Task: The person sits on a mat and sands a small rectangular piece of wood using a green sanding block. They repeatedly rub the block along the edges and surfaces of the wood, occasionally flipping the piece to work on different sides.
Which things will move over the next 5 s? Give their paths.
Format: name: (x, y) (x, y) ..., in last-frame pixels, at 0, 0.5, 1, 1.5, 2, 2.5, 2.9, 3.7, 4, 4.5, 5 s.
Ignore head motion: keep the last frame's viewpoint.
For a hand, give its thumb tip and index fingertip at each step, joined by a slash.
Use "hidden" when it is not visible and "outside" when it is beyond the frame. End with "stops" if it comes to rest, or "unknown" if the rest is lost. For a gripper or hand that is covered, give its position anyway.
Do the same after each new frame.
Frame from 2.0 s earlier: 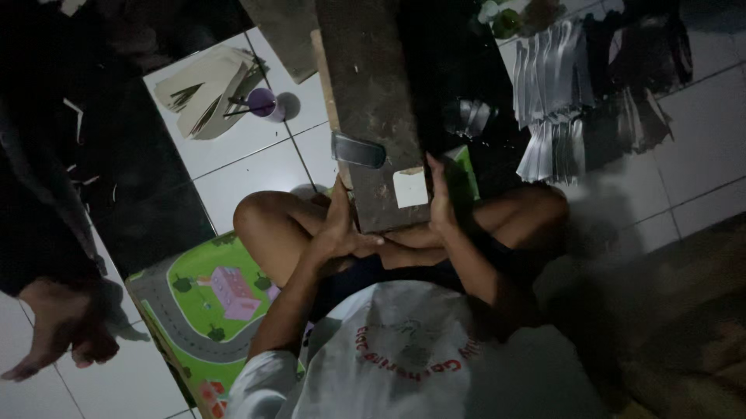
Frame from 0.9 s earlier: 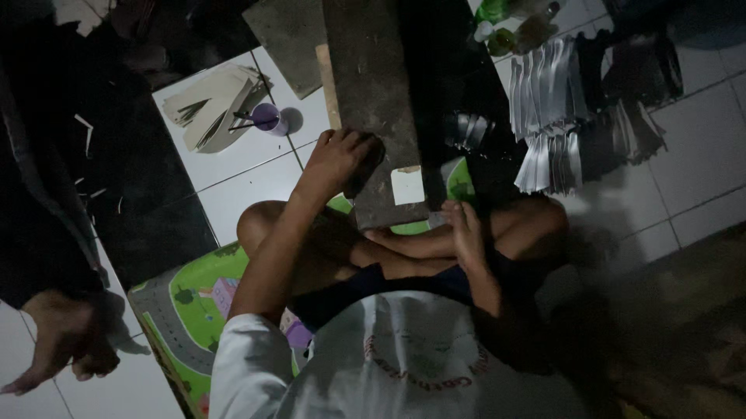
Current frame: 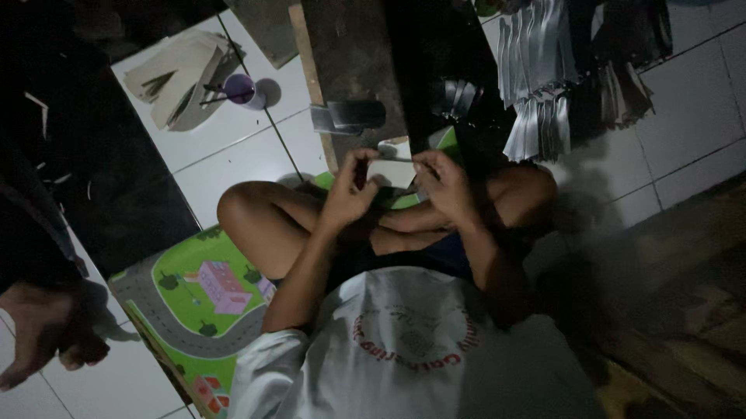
small rounded black-and-cream piece: (392, 173) (394, 170) (400, 181) (402, 184) (406, 182) (412, 184) (412, 181) (416, 189) stops
thin metal hand tool: (421, 192) hidden hidden hidden hidden (431, 147) stops
left hand: (380, 177)/(377, 152) (396, 177)/(395, 163) (386, 189)/(394, 178) (399, 183)/(397, 176) (402, 185)/(397, 181) (409, 181)/(400, 175) stops
right hand: (416, 166)/(414, 159) (413, 171)/(408, 161) (425, 184)/(413, 167) (409, 162)/(410, 164) (420, 156)/(416, 159) (430, 156)/(418, 158) (415, 171)/(414, 161) (412, 176)/(418, 178) stops

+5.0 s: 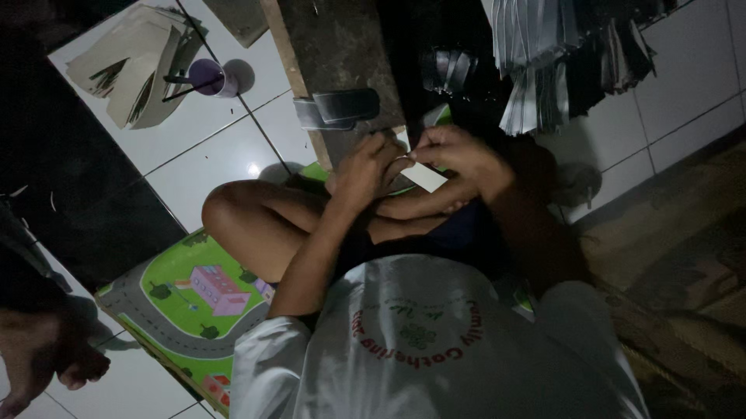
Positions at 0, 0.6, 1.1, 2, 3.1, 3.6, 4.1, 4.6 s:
small rounded black-and-cream piece: (422, 175) (420, 175) (420, 177) (415, 177) (410, 180) (407, 181) stops

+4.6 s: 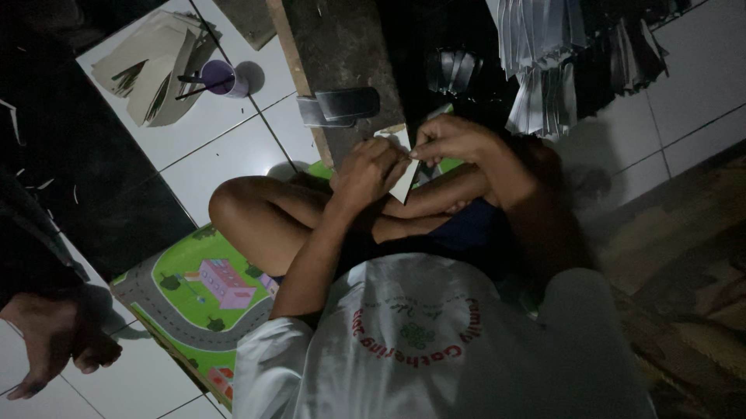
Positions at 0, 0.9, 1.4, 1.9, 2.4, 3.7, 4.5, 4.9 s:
small rounded black-and-cream piece: (404, 179) (404, 178) (406, 176) (410, 167) (407, 167) (415, 161) (407, 161) (408, 161)
small hammer: hidden hidden hidden hidden hidden hidden (437, 164) (437, 141)
left hand: (407, 164)/(402, 158) (405, 170)/(402, 162) (400, 176)/(401, 164) (405, 162)/(402, 153) (400, 164)/(402, 156) (414, 170)/(409, 145) (405, 167)/(401, 156) (406, 165)/(404, 153)
right hand: (413, 155)/(421, 156) (413, 159)/(419, 158) (410, 156)/(423, 157) (420, 137)/(415, 142) (413, 132)/(414, 142) (441, 154)/(443, 136) (440, 177)/(442, 164) (430, 164)/(432, 157)

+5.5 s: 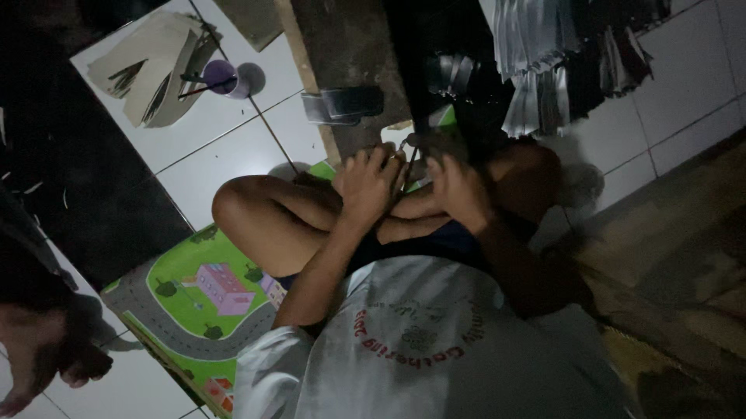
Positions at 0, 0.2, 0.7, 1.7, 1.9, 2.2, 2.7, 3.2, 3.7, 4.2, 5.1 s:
small rounded black-and-cream piece: (406, 164) (407, 163) (402, 157) (508, 100) hidden hidden hidden hidden hidden hidden hidden
small rounded black-and-cream piece: (352, 101) (352, 101) (352, 101) (357, 114) (358, 116) (371, 118) (400, 156) (398, 150) (399, 155) (409, 163) (416, 164)
small hammer: (437, 149) (454, 149) hidden hidden hidden hidden hidden hidden hidden hidden hidden
left hand: (404, 166)/(401, 154) (403, 167)/(400, 155) (404, 172)/(400, 154) (342, 132)/(343, 94) (344, 140)/(346, 97) (364, 137)/(357, 99) (390, 172)/(381, 138) (393, 157)/(396, 141) (388, 164)/(399, 149) (404, 160)/(407, 149) (404, 165)/(410, 150)
right hand: (434, 161)/(439, 154) (438, 166)/(443, 169) (482, 216)/(487, 203) (494, 102)/(496, 96) (481, 107)/(496, 103) (475, 127)/(484, 116) (411, 154)/(409, 139) (412, 149)/(407, 137) (433, 161)/(410, 148) (415, 133)/(415, 138) (433, 128)/(422, 134)

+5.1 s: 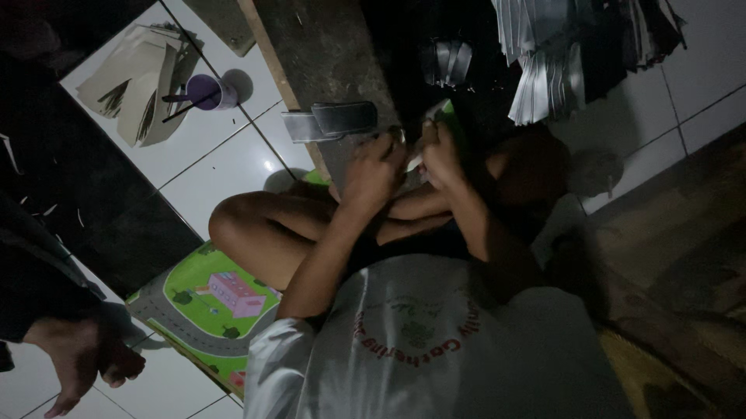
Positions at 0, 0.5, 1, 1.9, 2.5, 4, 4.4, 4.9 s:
right hand: (428, 123)/(418, 130) (415, 156)/(416, 151) (408, 154)/(415, 151) (407, 152)/(413, 153) (407, 152)/(415, 150) (408, 152)/(413, 145) (407, 149)/(413, 148) (406, 150)/(414, 151)

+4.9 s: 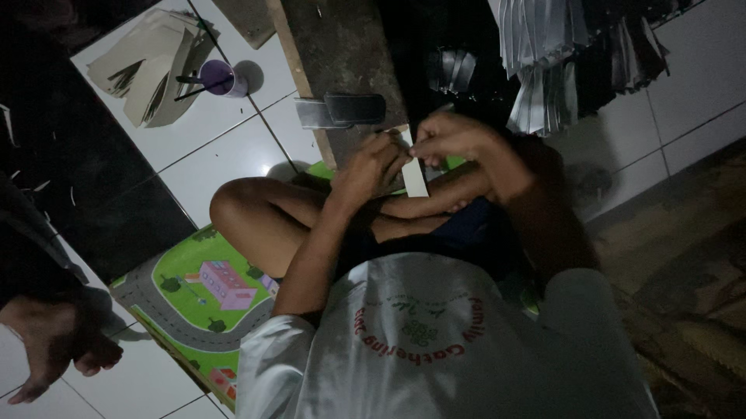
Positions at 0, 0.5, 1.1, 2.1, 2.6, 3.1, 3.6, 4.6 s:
right hand: (413, 151)/(420, 153) (413, 150)/(420, 152) (413, 151)/(420, 153) (414, 158)/(422, 154) (412, 153)/(423, 156) (412, 151)/(425, 154) (420, 133)/(418, 144) (421, 126)/(417, 134)

